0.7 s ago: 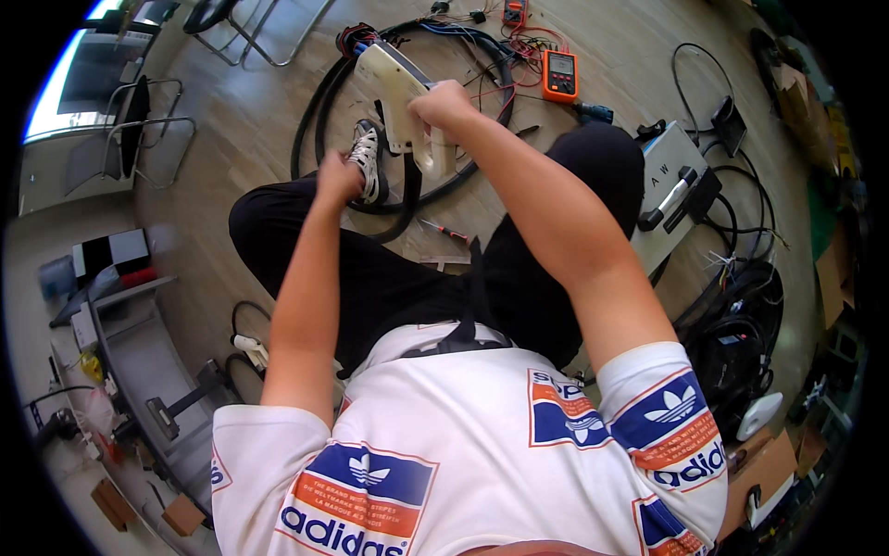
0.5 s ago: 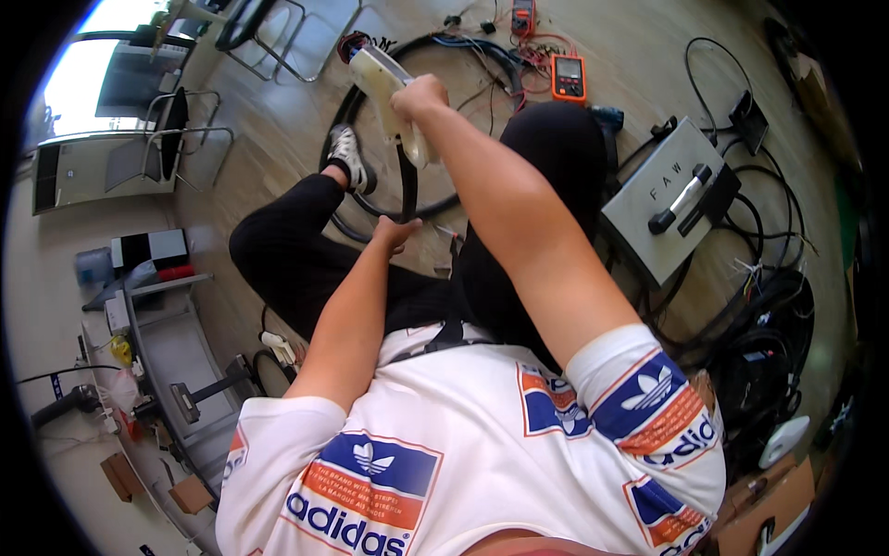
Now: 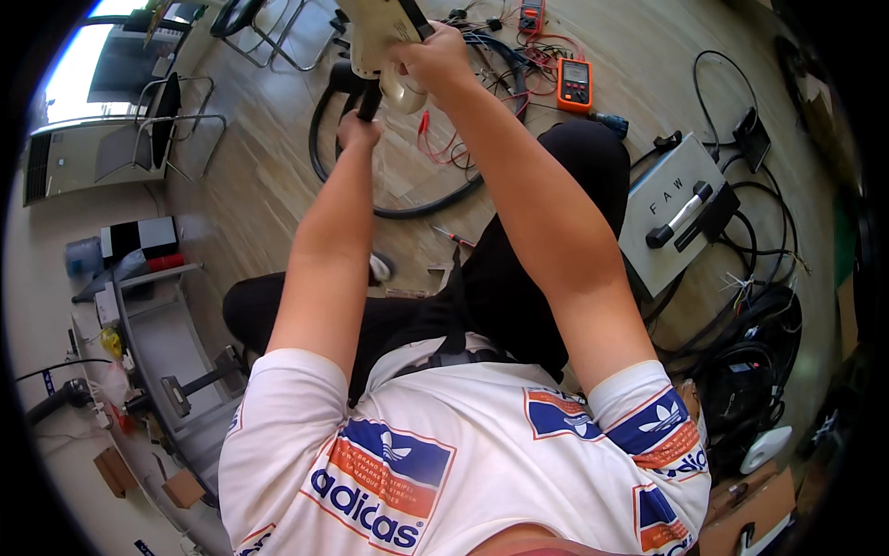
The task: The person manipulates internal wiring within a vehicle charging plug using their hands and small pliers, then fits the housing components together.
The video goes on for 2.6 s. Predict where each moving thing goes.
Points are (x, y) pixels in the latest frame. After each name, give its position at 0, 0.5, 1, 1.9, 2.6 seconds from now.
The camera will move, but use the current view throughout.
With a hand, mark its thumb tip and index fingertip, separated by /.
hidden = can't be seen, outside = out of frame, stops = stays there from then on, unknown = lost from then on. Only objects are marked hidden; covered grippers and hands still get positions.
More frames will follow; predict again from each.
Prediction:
white vehicle charging plug: (381, 28) (330, 68) (365, 86) (433, 129) (428, 122)
thick black charging cable: (367, 108) (309, 150) (340, 148) (382, 158) (382, 155)
left hand: (372, 122)/(362, 116) (317, 170)/(313, 156) (345, 178)/(343, 170) (384, 179)/(382, 173) (385, 179)/(374, 173)
right hand: (384, 54)/(391, 46) (325, 105)/(330, 99) (367, 107)/(369, 107) (433, 150)/(445, 148) (435, 150)/(448, 138)

